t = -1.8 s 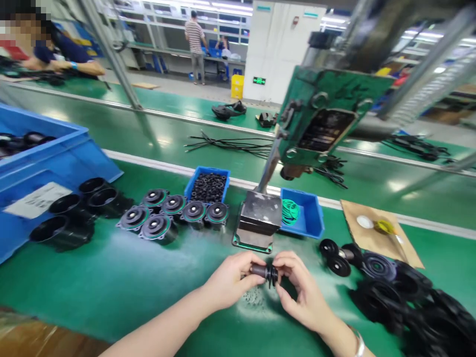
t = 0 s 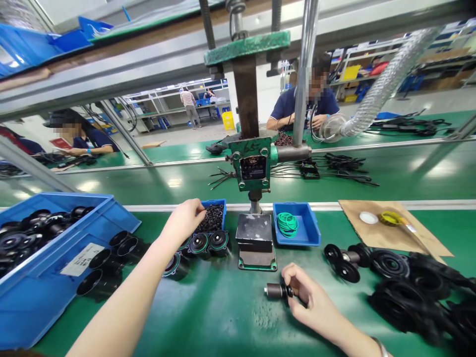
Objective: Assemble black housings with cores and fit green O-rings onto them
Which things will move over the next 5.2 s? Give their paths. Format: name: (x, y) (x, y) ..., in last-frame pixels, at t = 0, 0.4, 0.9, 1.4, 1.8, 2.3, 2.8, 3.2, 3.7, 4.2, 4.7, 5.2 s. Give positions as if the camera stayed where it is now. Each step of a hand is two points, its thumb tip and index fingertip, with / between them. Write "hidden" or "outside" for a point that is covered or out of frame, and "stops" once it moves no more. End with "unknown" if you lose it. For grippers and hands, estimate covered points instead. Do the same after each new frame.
core with black disc: (279, 292) (288, 279) (287, 280) (284, 286) (284, 286) (285, 280) (282, 281) (281, 278) (282, 279) (282, 282) (286, 279) (290, 279)
small black rubber cap: (205, 211) (272, 274) (269, 275) (267, 282) (268, 280) (269, 273) (269, 276) (267, 271) (268, 271) (269, 276) (273, 272) (276, 272)
left hand: (208, 214)/(205, 216) (274, 280)/(272, 278) (269, 272)/(267, 275) (271, 273)/(270, 280) (267, 268)/(270, 277) (265, 267)/(265, 274) (268, 272)/(268, 272) (269, 272)/(267, 272) (267, 277)/(266, 255) (270, 292)/(271, 260) (201, 226)/(205, 209) (151, 205)/(155, 202)
right hand: (292, 304)/(290, 291) (296, 286)/(302, 280) (296, 284)/(300, 281) (295, 298)/(297, 291) (295, 300)/(297, 290) (298, 297)/(300, 286) (296, 298)/(297, 287) (294, 300)/(293, 288) (295, 299)/(296, 285) (295, 300)/(296, 290) (298, 293)/(300, 287) (301, 289)/(303, 283)

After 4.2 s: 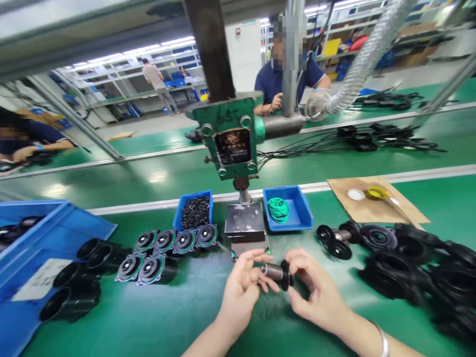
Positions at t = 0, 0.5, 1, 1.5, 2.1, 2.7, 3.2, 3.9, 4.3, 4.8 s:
black cylindrical housing: (108, 259) (108, 259) (108, 259) (106, 264) (92, 294) (227, 291) (220, 293) (217, 301) (212, 306) (213, 304)
left hand: (265, 285)/(264, 252) (180, 226)/(184, 205) (116, 207)/(122, 203) (120, 260)/(120, 248) (97, 309)/(107, 269) (233, 303)/(219, 255) (225, 303)/(210, 259) (221, 305)/(201, 261) (209, 312)/(201, 264) (237, 302)/(206, 278)
right hand: (291, 288)/(292, 280) (293, 280)/(296, 275) (297, 276)/(299, 271) (295, 279)/(297, 274) (293, 279)/(294, 273) stops

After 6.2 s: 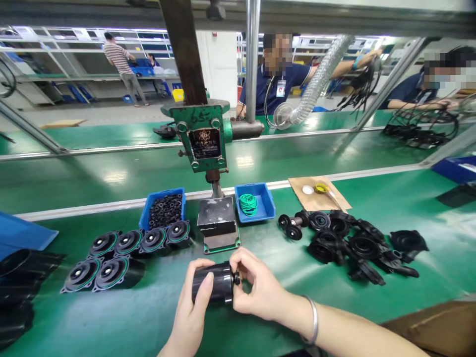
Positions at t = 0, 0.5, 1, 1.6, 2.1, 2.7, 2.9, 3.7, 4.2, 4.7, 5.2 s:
core with black disc: (235, 280) hidden hidden (237, 268) (236, 268) (231, 266) (231, 267) (232, 266) (230, 285) (142, 277) (138, 267)
black cylindrical housing: (214, 285) (228, 272) (231, 272) (235, 271) (235, 270) (229, 268) (229, 269) (232, 269) (229, 288) (143, 281) (141, 270)
black cylindrical housing: (11, 327) (11, 327) (11, 327) (11, 327) (11, 327) (11, 327) (11, 327) (11, 327) (11, 327) (11, 327) outside
green O-ring: hidden hidden hidden hidden (247, 202) (231, 262) (233, 264) (233, 268) (232, 286) (144, 278) (139, 268)
left hand: (208, 273)/(211, 270) (238, 281)/(235, 243) (276, 272)/(266, 242) (241, 285)/(235, 259) (237, 281)/(232, 256) (222, 276)/(224, 262) (219, 273)/(224, 273) (218, 288)/(230, 287) (236, 309)/(232, 270) (144, 291)/(151, 263) (7, 309)/outside
right hand: (237, 296)/(236, 280) (240, 273)/(233, 266) (195, 340)/(178, 292) (269, 248)/(253, 243) (252, 211)/(252, 209) (244, 263)/(240, 267) (245, 264)/(241, 265) (245, 281)/(239, 282) (256, 260)/(253, 259) (256, 258)/(256, 257) (254, 262)/(255, 258)

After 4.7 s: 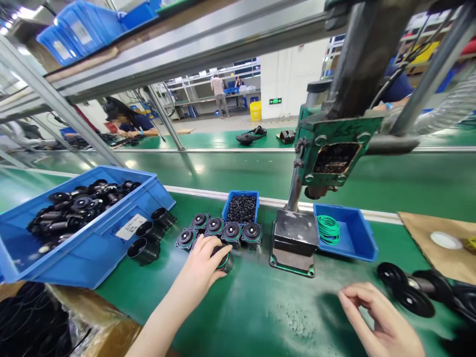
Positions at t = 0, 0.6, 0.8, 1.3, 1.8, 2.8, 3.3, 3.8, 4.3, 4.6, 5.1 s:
black cylindrical housing: (144, 250) (144, 240) (160, 247) (198, 264) (243, 283) (236, 283) stops
core with black disc: (413, 299) (413, 299) (413, 299) (416, 294) (419, 288) (410, 301) (409, 287) (351, 291) (330, 300) (330, 313) (327, 294)
core with black disc: (393, 278) (393, 278) (393, 278) (393, 278) (393, 276) (434, 312) outside (426, 284) stops
left hand: (221, 268)/(230, 248) (160, 239)/(150, 223) unknown
right hand: (344, 301)/(344, 299) (340, 305)/(341, 300) (358, 286)/(356, 284) (429, 276)/(407, 267) (419, 296)/(401, 272) (419, 304)/(408, 288) outside (359, 291)/(346, 271) (353, 323)/(347, 299) (348, 331)/(346, 315) (341, 313)/(344, 299)

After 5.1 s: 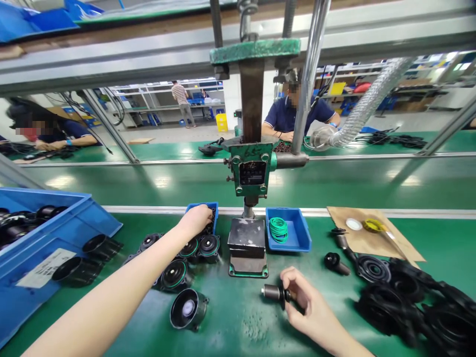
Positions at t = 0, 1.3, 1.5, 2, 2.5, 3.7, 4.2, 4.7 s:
black cylindrical housing: (188, 309) (188, 309) (188, 309) (188, 309) (195, 314) (227, 322) (242, 327) (255, 317)
core with black disc: (276, 294) (282, 297) (281, 298) (282, 298) (287, 292) (272, 334) (267, 324) (259, 313)
small black rubber cap: (211, 214) (267, 290) (267, 290) (267, 292) (273, 285) (254, 331) hidden hidden
left hand: (217, 220)/(213, 219) (269, 288)/(266, 291) (270, 288)/(268, 291) (271, 312)/(265, 273) (196, 325)/(200, 324) (221, 303)/(227, 298) (236, 323)/(239, 307) (261, 330)/(258, 289)
right hand: (287, 308)/(287, 294) (296, 317)/(301, 305) (296, 322)/(295, 313) (294, 318)/(301, 305) (294, 304)/(301, 296) (287, 346)/(291, 328) (269, 349)/(268, 324) (248, 311)/(254, 290)

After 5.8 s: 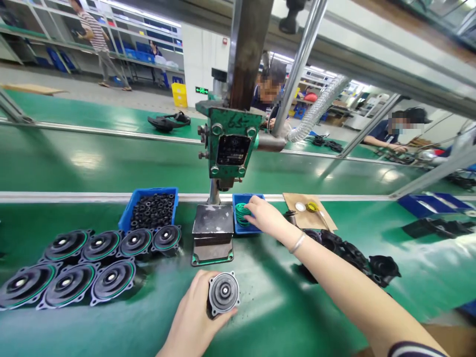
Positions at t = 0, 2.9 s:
black cylindrical housing: (223, 296) (222, 318)
core with black disc: (225, 292) (226, 312)
green O-ring: (242, 212) (226, 314)
left hand: (227, 303)/(223, 281) (226, 350)/(228, 293)
right hand: (243, 211)/(247, 214) (254, 283)/(252, 278)

